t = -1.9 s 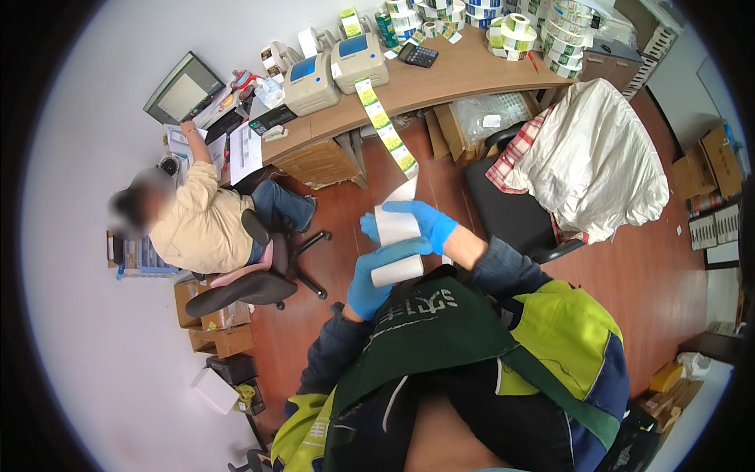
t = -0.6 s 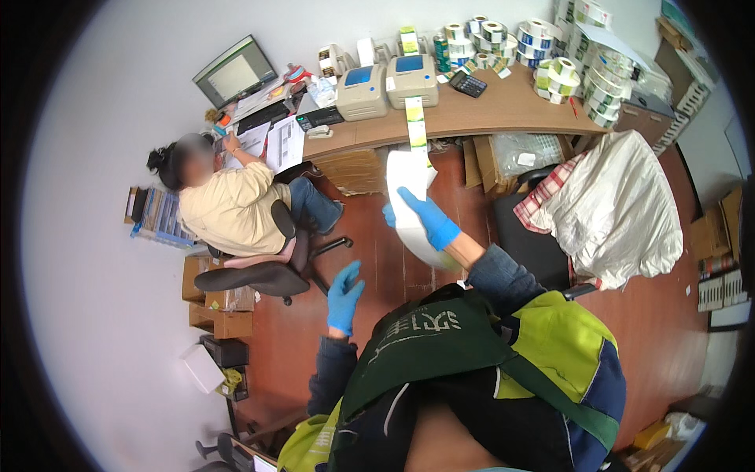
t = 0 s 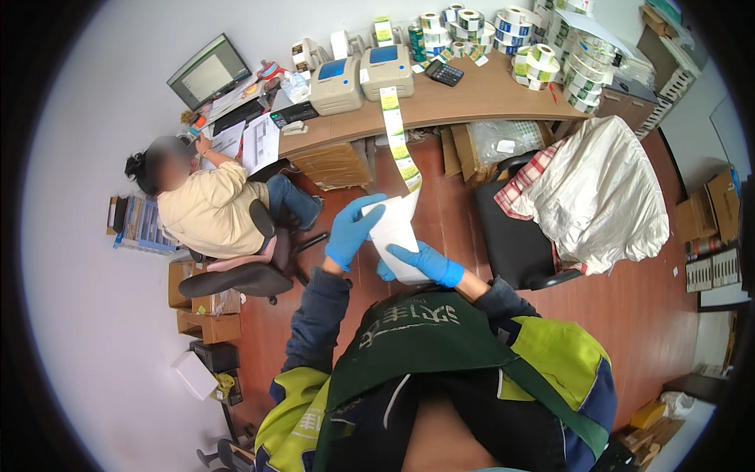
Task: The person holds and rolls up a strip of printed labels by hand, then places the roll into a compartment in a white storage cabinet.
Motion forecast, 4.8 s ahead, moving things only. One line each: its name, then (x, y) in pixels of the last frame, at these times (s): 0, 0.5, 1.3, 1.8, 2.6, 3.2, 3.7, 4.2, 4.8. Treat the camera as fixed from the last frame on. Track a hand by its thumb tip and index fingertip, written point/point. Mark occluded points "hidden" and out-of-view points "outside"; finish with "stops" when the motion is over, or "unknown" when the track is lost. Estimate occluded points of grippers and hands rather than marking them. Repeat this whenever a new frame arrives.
strip of printed labels with white backing: (393, 232) (380, 238) (382, 226) (391, 238) (387, 183) (394, 219) (385, 221) (392, 231) (400, 219)
left hand: (379, 211)/(381, 199) (373, 242)/(393, 221) (373, 224)/(372, 212) (389, 287)/(401, 270) (346, 262)/(342, 241) (381, 198)/(379, 176) (395, 230)/(404, 214) (401, 236)/(404, 220) (405, 278)/(416, 263)
right hand: (392, 248)/(381, 253) (381, 272)/(368, 262) (409, 231)/(390, 246) (384, 184)/(373, 183) (382, 184)/(370, 188) (387, 227)/(377, 228) (382, 242)/(375, 234) (413, 225)/(392, 243) (391, 185)/(381, 183)

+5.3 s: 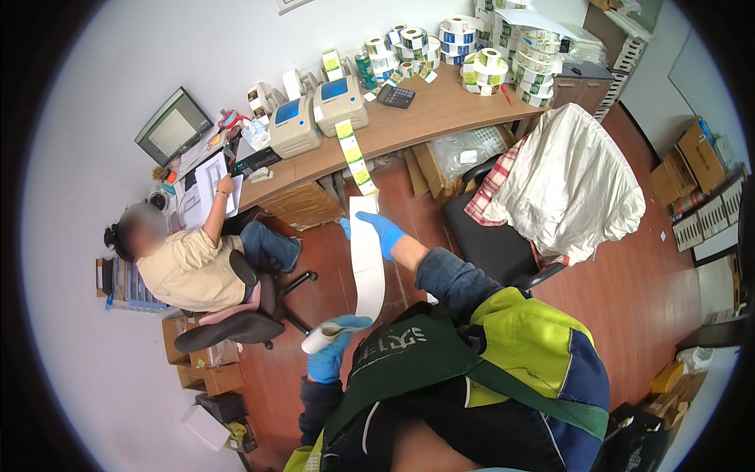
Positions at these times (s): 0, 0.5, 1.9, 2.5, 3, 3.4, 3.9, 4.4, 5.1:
strip of printed labels with white backing: (367, 255) (358, 236) (353, 260) (350, 257) (373, 251) (363, 264) (368, 227) (367, 258) (361, 263)
left hand: (349, 335)/(351, 313) (325, 308)/(314, 284) (341, 259)/(369, 240) (353, 259)/(355, 243) (385, 302)/(393, 287) (365, 336)/(372, 323) (338, 334)/(329, 315) (360, 254)/(351, 233) (338, 262)/(360, 247)
right hand: (359, 215)/(348, 217) (347, 211)/(334, 216) (364, 283)/(348, 278) (389, 261)/(380, 269) (361, 220)/(352, 219) (353, 212)/(344, 214) (357, 199)/(348, 207) (359, 273)/(348, 275) (363, 292)/(353, 293)

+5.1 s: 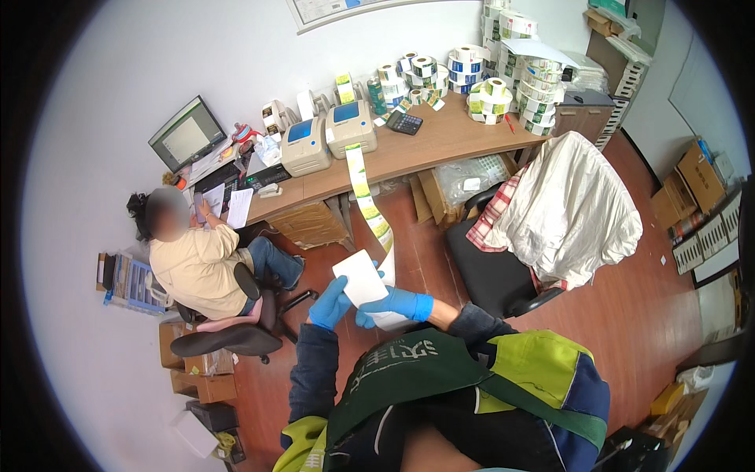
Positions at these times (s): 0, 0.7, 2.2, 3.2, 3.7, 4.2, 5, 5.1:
strip of printed labels with white backing: (362, 280) (360, 273) (369, 265) (369, 288) (361, 281) (356, 274) (374, 283) (374, 282)
left hand: (341, 277)/(362, 265) (371, 280)/(377, 269) (341, 345)/(334, 326) (352, 261)/(358, 252) (371, 291)/(384, 271) (357, 270)/(362, 260) (375, 347)/(382, 338) (367, 351)/(374, 342)
right hand: (364, 307)/(354, 308) (371, 287)/(367, 276) (367, 210)/(347, 220) (367, 295)/(358, 305) (363, 308)/(352, 302) (387, 276)/(380, 280) (365, 241)/(355, 244) (366, 236)/(354, 241)

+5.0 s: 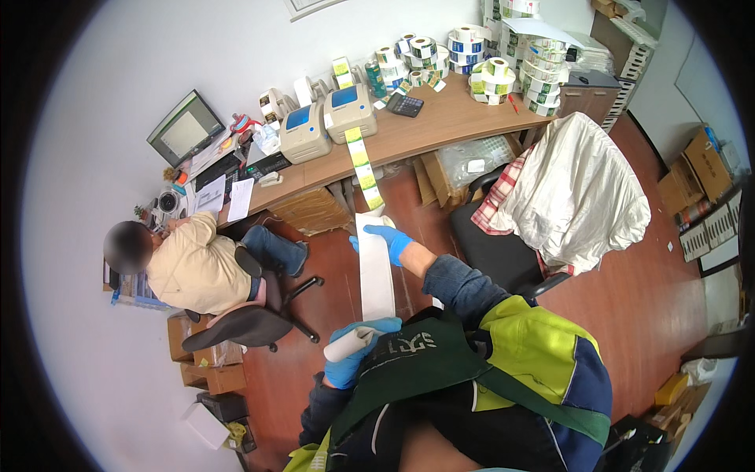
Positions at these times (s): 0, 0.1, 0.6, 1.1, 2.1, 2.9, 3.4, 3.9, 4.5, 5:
strip of printed labels with white backing: (375, 271) (375, 270) (381, 233) (370, 300) (352, 291) (355, 279) (388, 277) (378, 279) (376, 240) (370, 262)
left hand: (375, 338)/(382, 329) (367, 342)/(375, 333) (341, 321)/(336, 307) (367, 282)/(366, 271) (307, 278)/(350, 254) (352, 274)/(359, 261) (402, 311)/(413, 298) (375, 348)/(390, 339) (344, 328)/(336, 309) (363, 254)/(355, 234)
right hand: (365, 227)/(356, 230) (367, 222)/(355, 228) (377, 214)/(362, 214) (358, 309)/(355, 320) (368, 318)/(359, 322) (380, 280)/(383, 268) (377, 253)/(367, 253) (365, 233)/(360, 232) (367, 212)/(355, 223) (359, 277)/(350, 279)

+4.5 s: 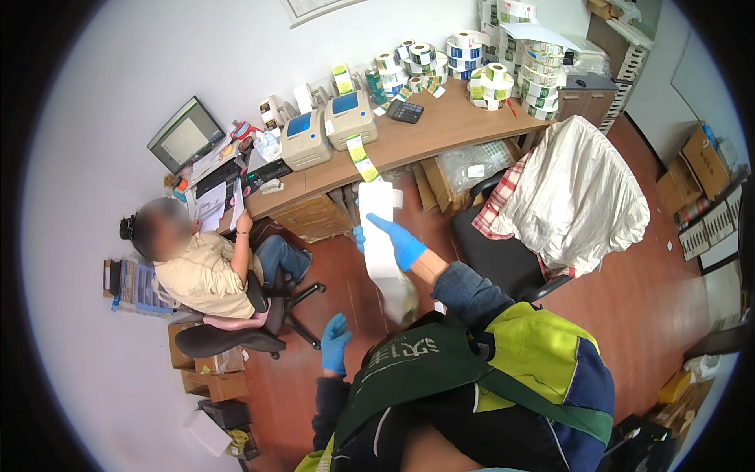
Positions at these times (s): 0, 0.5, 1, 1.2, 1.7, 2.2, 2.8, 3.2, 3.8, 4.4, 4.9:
strip of printed labels with white backing: (380, 245) (374, 268) (366, 281) (360, 276) (365, 278) (384, 274) (376, 277) (377, 267) (366, 263) (357, 286) (361, 275)
left hand: (349, 333)/(340, 315) (367, 260)/(359, 240) (347, 267)/(369, 251) (371, 290)/(383, 264) (369, 275)/(371, 260) (394, 307)/(401, 292) (387, 346)/(399, 332) (366, 341)/(369, 320) (349, 279)/(333, 259) (347, 282)/(362, 263) (368, 284)/(365, 265)
right hand: (371, 217)/(358, 229) (364, 282)/(355, 285) (368, 297)/(359, 304) (366, 302)/(357, 305) (395, 273)/(395, 281) (378, 253)/(364, 256) (366, 229)/(355, 228) (374, 203)/(357, 213) (362, 265)/(354, 272) (365, 304)/(357, 304) (380, 279)/(378, 269)

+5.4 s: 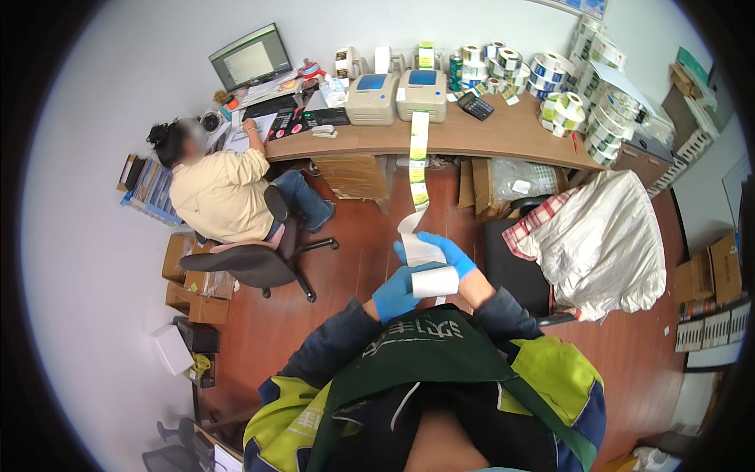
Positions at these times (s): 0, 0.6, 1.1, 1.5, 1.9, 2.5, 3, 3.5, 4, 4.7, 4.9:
strip of printed labels with white backing: (427, 260) (411, 252) (422, 201) (409, 242) (400, 248) (393, 246) (420, 248) (411, 242) (420, 202) (404, 257) (402, 250)
left hand: (430, 287)/(443, 273) (401, 325)/(416, 305) (356, 283)/(351, 260) (401, 224)/(403, 199) (382, 219)/(404, 200) (393, 236)/(402, 228) (425, 281)/(434, 279) (394, 317)/(411, 310) (349, 295)/(345, 276) (400, 230)/(403, 220) (386, 222)/(398, 217)
right hand: (427, 237)/(409, 237) (413, 192)/(400, 192) (418, 183)/(406, 189) (398, 248)/(386, 258) (403, 265)/(388, 279) (431, 253)/(430, 236) (414, 227)/(406, 223) (406, 193)/(394, 192) (412, 200)/(402, 207) (397, 277)/(390, 287) (400, 278)/(392, 283)

